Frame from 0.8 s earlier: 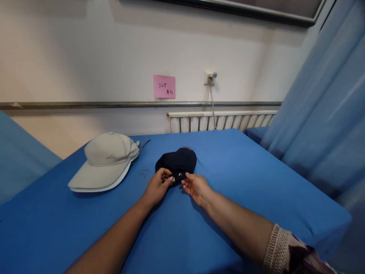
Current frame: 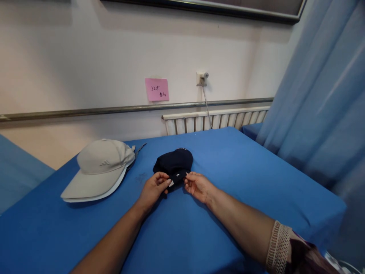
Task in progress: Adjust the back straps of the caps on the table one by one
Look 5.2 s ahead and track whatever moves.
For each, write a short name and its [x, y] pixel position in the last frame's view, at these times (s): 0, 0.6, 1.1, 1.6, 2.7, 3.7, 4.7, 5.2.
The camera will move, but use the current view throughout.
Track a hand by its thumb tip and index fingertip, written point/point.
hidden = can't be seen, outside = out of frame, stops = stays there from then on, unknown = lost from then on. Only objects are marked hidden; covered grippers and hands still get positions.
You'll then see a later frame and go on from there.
left hand: [172, 181]/[168, 179] [176, 184]/[173, 183] [171, 179]/[168, 178] [172, 178]/[169, 168] [172, 179]/[168, 176] [176, 179]/[170, 176] [170, 179]/[171, 177] [177, 182]/[176, 184]
right hand: [184, 175]/[189, 176] [185, 178]/[189, 176] [182, 176]/[187, 177] [181, 177]/[187, 178] [176, 184]/[181, 183] [182, 179]/[187, 181] stops

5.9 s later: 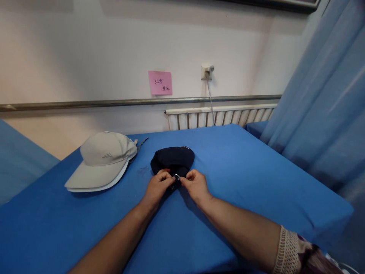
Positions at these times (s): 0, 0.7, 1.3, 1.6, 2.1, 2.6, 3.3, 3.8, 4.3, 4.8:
left hand: [176, 177]/[170, 186] [174, 177]/[167, 186] [175, 177]/[168, 185] [172, 172]/[169, 182] [173, 178]/[169, 185] [174, 176]/[170, 183] [172, 172]/[172, 179] [175, 180]/[177, 175] [175, 178]/[179, 176] [175, 178]/[177, 178]
right hand: [180, 178]/[185, 179] [178, 180]/[182, 181] [177, 182]/[181, 185] [178, 178]/[183, 181] [178, 179]/[182, 181] [177, 180]/[182, 183] [178, 177]/[184, 179] stops

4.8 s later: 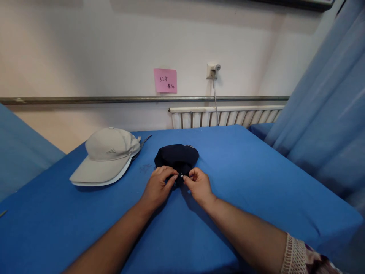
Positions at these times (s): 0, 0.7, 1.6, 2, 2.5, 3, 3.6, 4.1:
right hand: [183, 176]/[188, 177] [183, 178]/[187, 180] [184, 174]/[190, 175] [183, 176]/[187, 178] [185, 173]/[190, 176] [183, 175]/[187, 180] [184, 178]/[184, 174] [182, 177]/[177, 177]

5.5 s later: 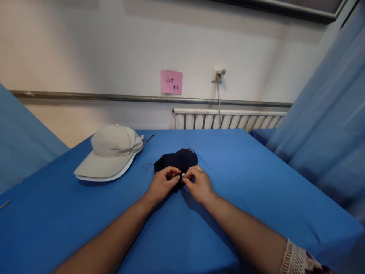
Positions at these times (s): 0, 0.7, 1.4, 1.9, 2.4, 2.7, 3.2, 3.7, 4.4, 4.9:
left hand: [181, 177]/[181, 174] [180, 178]/[180, 175] [178, 178]/[179, 172] [174, 175]/[173, 170] [180, 182]/[180, 175] [178, 179]/[180, 179] [179, 177]/[178, 182] [177, 175]/[176, 179] [179, 179]/[177, 183] [173, 180]/[175, 179]
right hand: [185, 178]/[185, 180] [186, 179]/[187, 180] [189, 176]/[190, 179] [182, 183]/[183, 178] [186, 179]/[183, 177] [187, 178]/[184, 176] [188, 178]/[186, 176] [188, 179]/[185, 176] [185, 180]/[183, 174] [192, 175]/[191, 174]

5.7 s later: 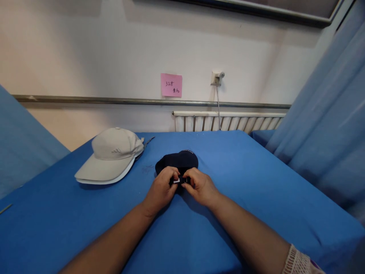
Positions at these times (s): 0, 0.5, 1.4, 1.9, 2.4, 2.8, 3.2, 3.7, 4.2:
navy baseball cap: [177, 164] [179, 164] [184, 167] [183, 167] [186, 169] [184, 171] [184, 173] [181, 179] [184, 182]
left hand: [176, 181]/[177, 182] [173, 180]/[176, 168] [178, 180]/[179, 177] [172, 185]/[171, 185] [177, 189]/[177, 189] [169, 184]/[167, 186] [176, 178]/[175, 174] [173, 171]/[172, 176] [178, 175]/[176, 179]
right hand: [185, 185]/[183, 179] [191, 180]/[188, 172] [202, 183]/[195, 177] [191, 176]/[195, 178] [186, 175]/[191, 176] [198, 165]/[200, 174] [189, 175]/[192, 178] [190, 173]/[187, 173] [190, 177]/[190, 178]

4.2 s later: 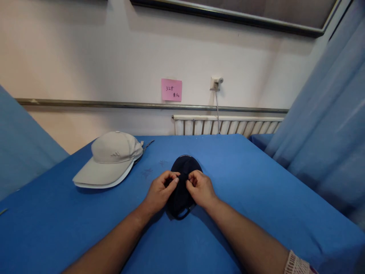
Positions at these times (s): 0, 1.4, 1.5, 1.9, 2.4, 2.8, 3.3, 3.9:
navy baseball cap: [183, 186] [176, 192] [176, 192] [176, 192] [177, 192] [178, 194] [177, 192] [180, 196]
left hand: [178, 179]/[176, 183] [167, 174]/[169, 172] [168, 174]/[169, 172] [169, 175]/[170, 173] [170, 177]/[172, 176] [178, 182]/[179, 182] [166, 171]/[165, 169] [172, 179]/[172, 172]
right hand: [189, 181]/[189, 182] [192, 185]/[188, 179] [192, 188]/[186, 178] [192, 188]/[189, 180] [186, 189]/[182, 180] [184, 186]/[185, 189] [196, 175]/[196, 176] [191, 179]/[189, 178]

